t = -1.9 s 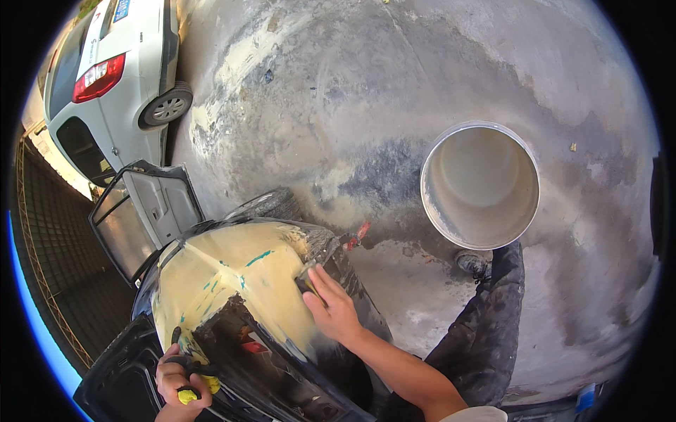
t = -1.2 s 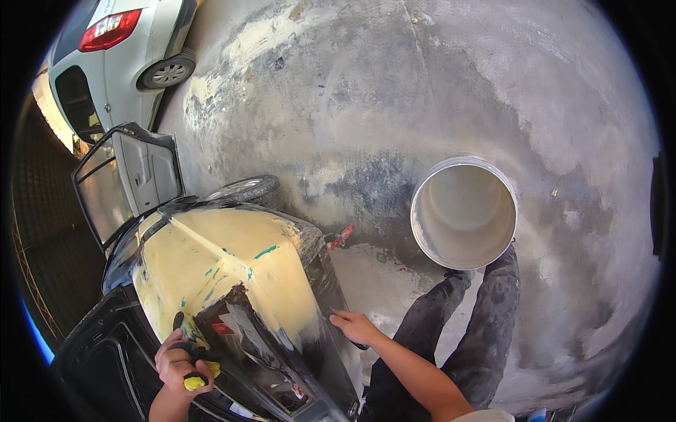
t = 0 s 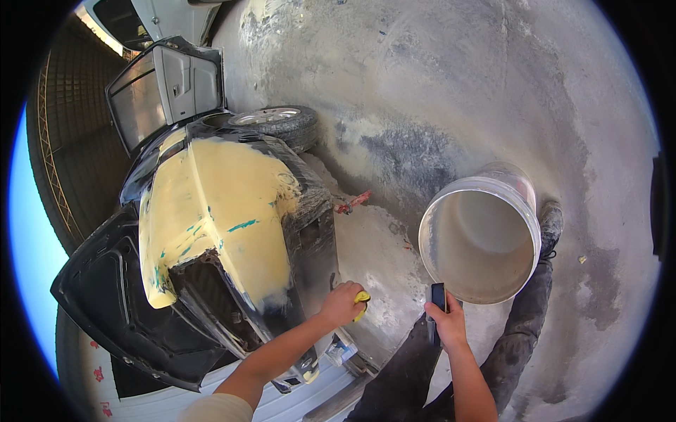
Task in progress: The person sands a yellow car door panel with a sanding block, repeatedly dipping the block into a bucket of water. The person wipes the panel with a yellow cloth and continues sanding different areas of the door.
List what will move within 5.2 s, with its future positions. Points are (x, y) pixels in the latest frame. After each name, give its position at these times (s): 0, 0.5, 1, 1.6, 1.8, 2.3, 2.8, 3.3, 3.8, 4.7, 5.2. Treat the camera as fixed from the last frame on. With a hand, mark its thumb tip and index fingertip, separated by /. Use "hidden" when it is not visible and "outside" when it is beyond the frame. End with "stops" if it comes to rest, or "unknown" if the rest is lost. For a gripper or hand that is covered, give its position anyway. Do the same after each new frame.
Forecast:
black sanding block: (437, 303) (470, 283) (465, 270) (500, 276) (506, 277) (514, 272) (394, 265) (308, 264) (263, 243) (276, 210) (256, 230)
yellow and dark gray cloth: (359, 303) (474, 242) hidden hidden hidden (507, 238) (388, 237) (154, 281) (180, 261) (168, 248) (169, 243)
worn gray sandpaper sheet: (437, 303) (464, 274) (449, 271) hidden hidden hidden (494, 220) stops
left hand: (360, 304)/(359, 294) (460, 279)/(460, 272) (451, 270)/(445, 264) (463, 275)/(467, 263) (483, 258)/(485, 244) (513, 246)/(511, 238) (376, 244)/(405, 242) (169, 293)/(173, 277) (182, 283)/(187, 264) (160, 271)/(161, 256) (159, 274)/(159, 255)
right hand: (426, 305)/(435, 290) (468, 279)/(472, 272) (463, 273)/(471, 277) (504, 268)/(504, 272) (509, 265)/(504, 272) (522, 258)/(516, 257) (400, 257)/(402, 256) (298, 272)/(308, 256) (245, 250)/(273, 223) (263, 222)/(284, 209) (246, 227)/(268, 206)

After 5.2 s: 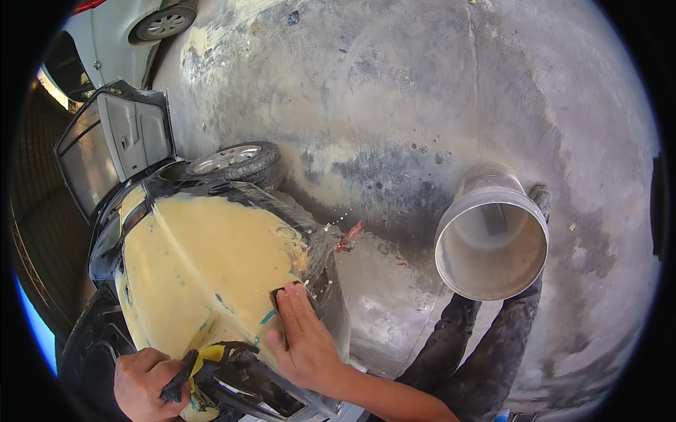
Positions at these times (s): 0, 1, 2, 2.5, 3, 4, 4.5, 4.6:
black sanding block: (281, 306) (291, 286) (330, 336) (313, 324) (292, 299) (279, 291) (285, 296) (299, 309)
left hand: (185, 390)/(178, 369) (180, 378)/(176, 361) (190, 371)/(188, 355) (189, 370)/(183, 355) (188, 372)/(185, 358) (193, 368)/(191, 352) (197, 366)/(196, 348) (198, 367)/(197, 349)
right hand: (270, 307)/(284, 274) (297, 309)/(301, 285) (320, 330)/(318, 312) (303, 320)/(315, 303) (294, 320)/(296, 294) (294, 320)/(293, 289) (297, 322)/(294, 297) (292, 318)/(291, 290)

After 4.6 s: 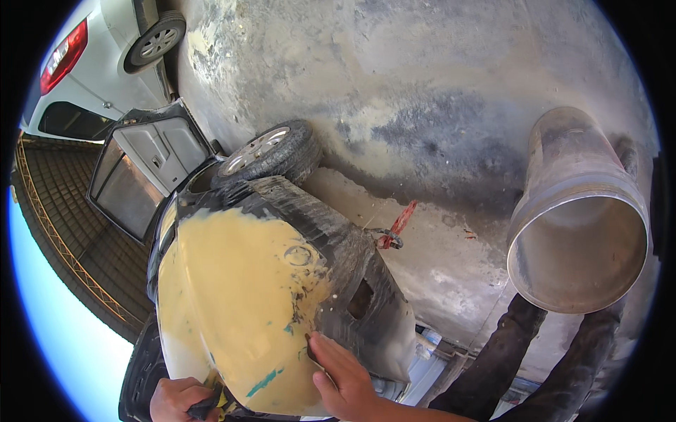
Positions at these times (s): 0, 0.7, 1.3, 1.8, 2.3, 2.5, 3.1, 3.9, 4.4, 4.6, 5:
black sanding block: (315, 353) (321, 363) (291, 294) (303, 296) (300, 311) (297, 284) (301, 316) (297, 315) (296, 285) (288, 302) (345, 360)
right hand: (306, 363)/(304, 333) (303, 371)/(304, 337) (301, 315)/(298, 292) (307, 310)/(299, 293) (306, 320)/(294, 293) (318, 308)/(300, 284) (326, 321)/(297, 293) (326, 323)/(295, 299) (320, 303)/(298, 279) (313, 327)/(303, 303) (343, 362)/(333, 348)

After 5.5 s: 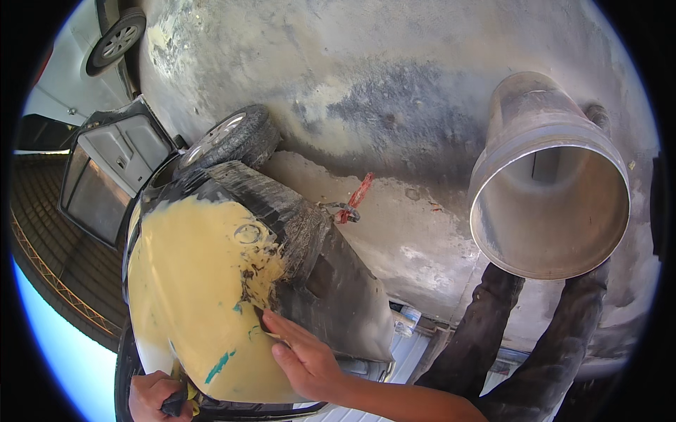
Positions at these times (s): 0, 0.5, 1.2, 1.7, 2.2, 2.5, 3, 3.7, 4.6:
black sanding block: (265, 322) (229, 307) (262, 330) (285, 341) (262, 331) (240, 326) (292, 343) (292, 336) (243, 308)
right hand: (292, 360)/(284, 336) (262, 351)/(260, 320) (257, 347)/(256, 316) (286, 359)/(285, 335) (264, 351)/(253, 325) (257, 356)/(244, 328) (290, 352)/(284, 328) (288, 361)/(286, 329) (258, 345)/(252, 311)

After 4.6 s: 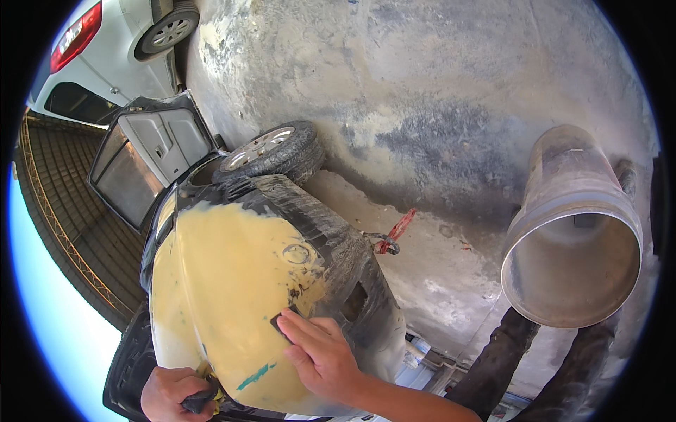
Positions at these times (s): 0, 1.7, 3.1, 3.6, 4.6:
black sanding block: (284, 323) (320, 355) (286, 325) (285, 302) (299, 321)
right hand: (292, 359)/(293, 327) (311, 364)/(311, 339) (287, 336)/(283, 306) (299, 305)/(288, 281) (310, 353)/(307, 325)

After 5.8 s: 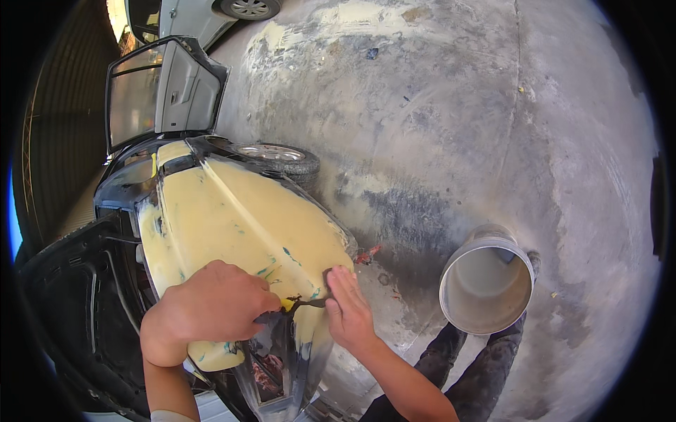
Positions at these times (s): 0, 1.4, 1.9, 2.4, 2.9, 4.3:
black sanding block: (330, 283) (331, 316) (329, 291) (346, 262) (355, 263) (378, 356)
yellow and dark gray cloth: (283, 308) (230, 271) (234, 289) (235, 286) (233, 279) (239, 264)
left hand: (259, 322)/(266, 307) (225, 285)/(206, 273) (228, 300)/(212, 286) (229, 300)/(214, 285) (225, 293)/(212, 278) (245, 253)/(240, 244)
right hand: (329, 296)/(331, 270) (320, 329)/(324, 306) (325, 304)/(332, 276) (347, 279)/(344, 260) (353, 276)/(354, 255) (377, 363)/(380, 348)

